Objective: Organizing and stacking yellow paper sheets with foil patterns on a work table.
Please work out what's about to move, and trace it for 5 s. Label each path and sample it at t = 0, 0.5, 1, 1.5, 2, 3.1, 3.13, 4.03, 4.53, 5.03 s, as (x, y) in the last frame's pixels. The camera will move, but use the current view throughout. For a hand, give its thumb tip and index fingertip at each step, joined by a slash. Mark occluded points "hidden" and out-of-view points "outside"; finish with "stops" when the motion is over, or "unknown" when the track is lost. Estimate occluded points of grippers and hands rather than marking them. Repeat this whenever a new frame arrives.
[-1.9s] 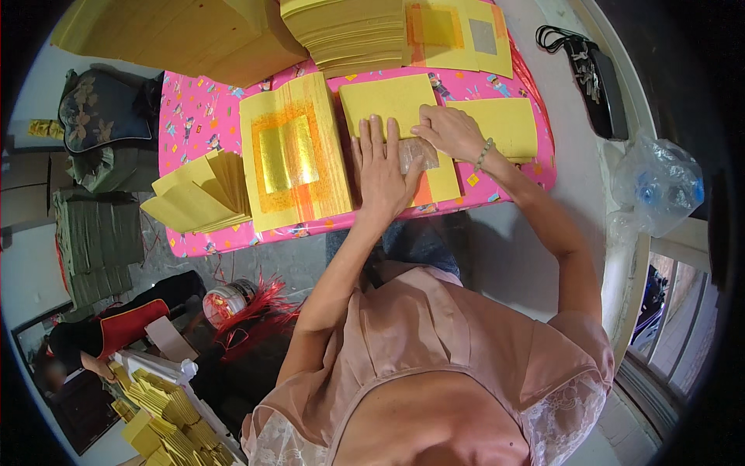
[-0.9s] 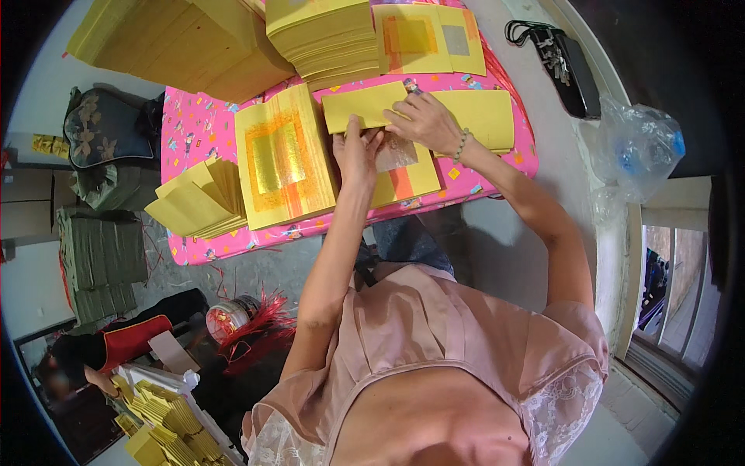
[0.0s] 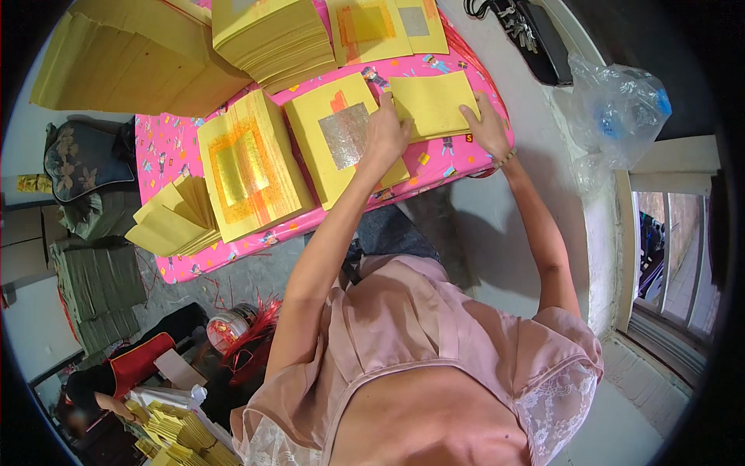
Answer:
yellow paper bundle with silver foil: (346, 136) (346, 136) (346, 136) (348, 136) (348, 136) (346, 135) (347, 136) (335, 109) stops
left hand: (409, 120)/(390, 95) (407, 121)/(395, 103) (369, 166)/(361, 140) (368, 194)/(365, 181) (364, 186)/(360, 182) (364, 190)/(362, 181) (362, 190)/(361, 180) (372, 138)/(341, 105) (367, 134)/(341, 104) (366, 134)/(343, 106)
right hand: (461, 107)/(469, 95) (432, 108)/(444, 71) (428, 115)/(433, 81) (398, 183)/(393, 168) (397, 172)/(397, 166) (399, 178)/(394, 161) (396, 178)/(392, 161) (341, 83)/(341, 75) (332, 91)/(330, 86) (342, 92)/(342, 83)

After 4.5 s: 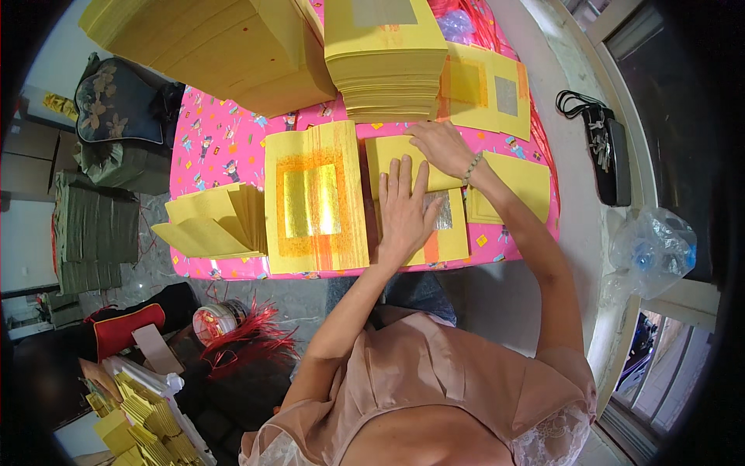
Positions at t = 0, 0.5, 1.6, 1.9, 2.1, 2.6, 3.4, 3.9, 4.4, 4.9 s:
yellow paper bundle with silver foil: (412, 164) (412, 165) (411, 162) (414, 157) (407, 159) (512, 178) (503, 189) (518, 186) stops
left hand: (437, 200)/(423, 163) (436, 199)/(423, 165) (422, 208)/(406, 169) (416, 191)/(400, 178) (394, 161)/(392, 153) (486, 182)/(483, 174) (482, 194)/(467, 165) (422, 261)/(421, 236) (419, 258)/(416, 250) (419, 254)/(415, 251)
right hand: (413, 142)/(411, 134) (429, 152)/(430, 142) (427, 189)/(428, 173) (432, 185)/(433, 178) (443, 185)/(440, 170) (536, 186)/(542, 172) (522, 194)/(537, 180) (463, 247)/(464, 225) (451, 251)/(456, 243) (451, 247)/(456, 239)

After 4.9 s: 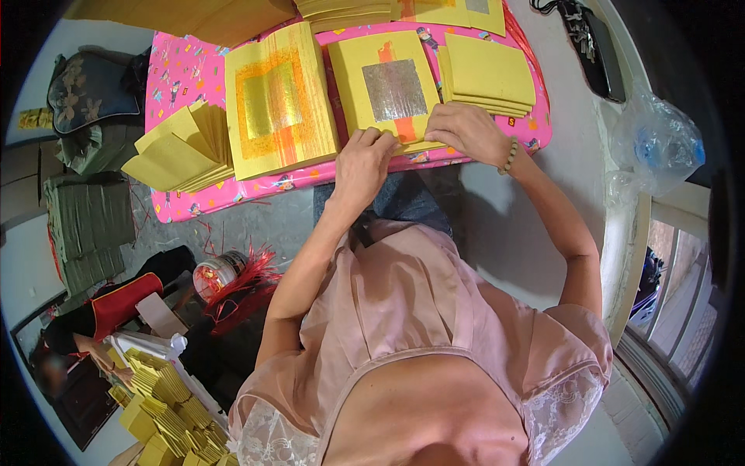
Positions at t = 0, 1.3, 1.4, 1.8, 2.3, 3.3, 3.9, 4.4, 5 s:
yellow paper bundle with silver foil: (389, 91) (390, 92) (390, 90) (387, 86) (381, 57) (376, 56) (376, 57) (375, 57) (362, 41)
left hand: (396, 148)/(391, 145) (397, 153)/(394, 143) (398, 152)/(396, 141) (396, 144)/(398, 127) (416, 106)/(398, 65) (408, 98)/(394, 64) (406, 98)/(388, 67) (395, 103)/(370, 70) (351, 37)/(360, 38)
right hand: (430, 138)/(436, 132) (431, 145)/(436, 133) (432, 145)/(436, 132) (423, 132)/(424, 121) (395, 35)/(397, 31) (383, 27)/(387, 24) (401, 87)/(407, 78) (395, 88)/(399, 71) (404, 65)/(405, 50)

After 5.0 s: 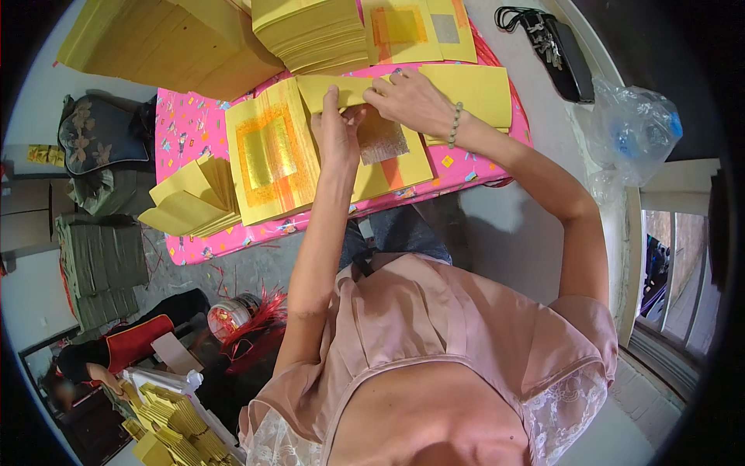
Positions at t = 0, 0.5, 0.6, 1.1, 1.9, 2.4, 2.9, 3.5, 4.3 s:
yellow paper bundle with silver foil: (342, 92) (464, 94) (462, 96) (454, 107) (468, 95) stops
yellow paper bundle with silver foil: hidden (372, 134) (372, 134) (372, 134) (376, 135) (377, 136) (376, 132) (369, 118) (372, 111)
left hand: (334, 88)/(343, 87) (438, 102)/(436, 93) (438, 109)/(431, 102) (439, 121)/(423, 109) (389, 195)/(384, 176) (388, 189)/(385, 182) (386, 182)/(383, 178) (401, 166)/(393, 131) (397, 140)/(378, 107)
right hand: (386, 107)/(384, 94) (496, 99)/(508, 82) (494, 102)/(506, 85) (467, 109)/(479, 78) (428, 171)/(422, 154) (423, 177)/(426, 169) (421, 175)/(423, 165) (391, 95)/(397, 90) (361, 92)/(360, 86)

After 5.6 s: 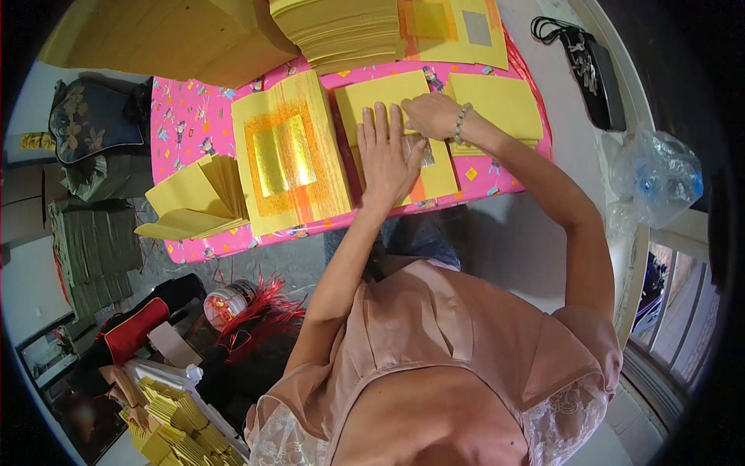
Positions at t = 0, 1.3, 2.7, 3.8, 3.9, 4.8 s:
yellow paper bundle with silver foil: (383, 106) (373, 96) (483, 119) (497, 103) stops
left hand: (423, 142)/(394, 107) (361, 83)/(362, 85) (464, 131)/(443, 112) (405, 201)/(405, 192) stops
right hand: (409, 127)/(411, 113) (413, 110)/(415, 99) (475, 124)/(484, 92) (440, 194)/(442, 183) (440, 193)/(443, 183) (440, 186)/(443, 178)

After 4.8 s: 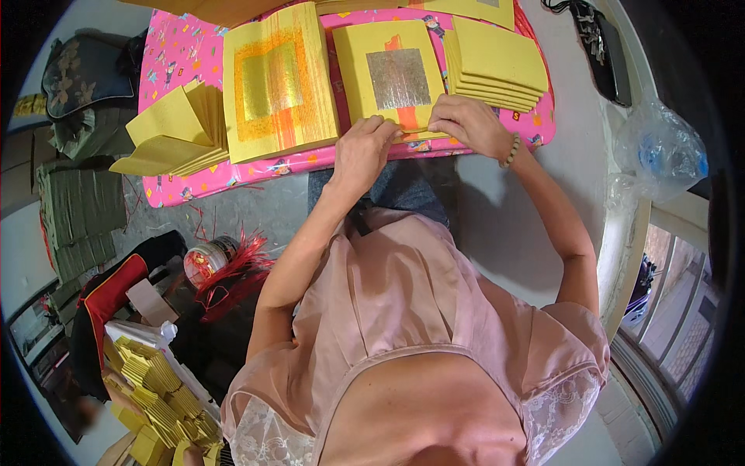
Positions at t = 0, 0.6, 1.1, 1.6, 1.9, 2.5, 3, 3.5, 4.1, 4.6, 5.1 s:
yellow paper bundle with silver foil: (392, 79) (388, 64) (389, 55) (389, 58) (390, 60) (386, 54) (381, 52) (381, 51) (382, 49) (374, 39) (487, 26)
left hand: (396, 135)/(394, 130) (416, 127)/(422, 98) (419, 94)/(402, 50) (416, 88)/(399, 47) (416, 88)/(400, 50) (409, 90)/(400, 51) (404, 86)/(397, 52) (400, 103)/(379, 68) (397, 100)/(372, 71) (353, 42)/(351, 39) (457, 30)/(453, 26)
right hand: (435, 129)/(439, 123) (425, 77)/(428, 70) (393, 27)/(393, 21) (382, 34)/(381, 28) (383, 36)/(381, 29) (413, 90)/(411, 73) (409, 97)/(408, 69) (409, 99)/(398, 71) (398, 73)/(402, 54) (398, 66)/(399, 49) (527, 45)/(539, 27)

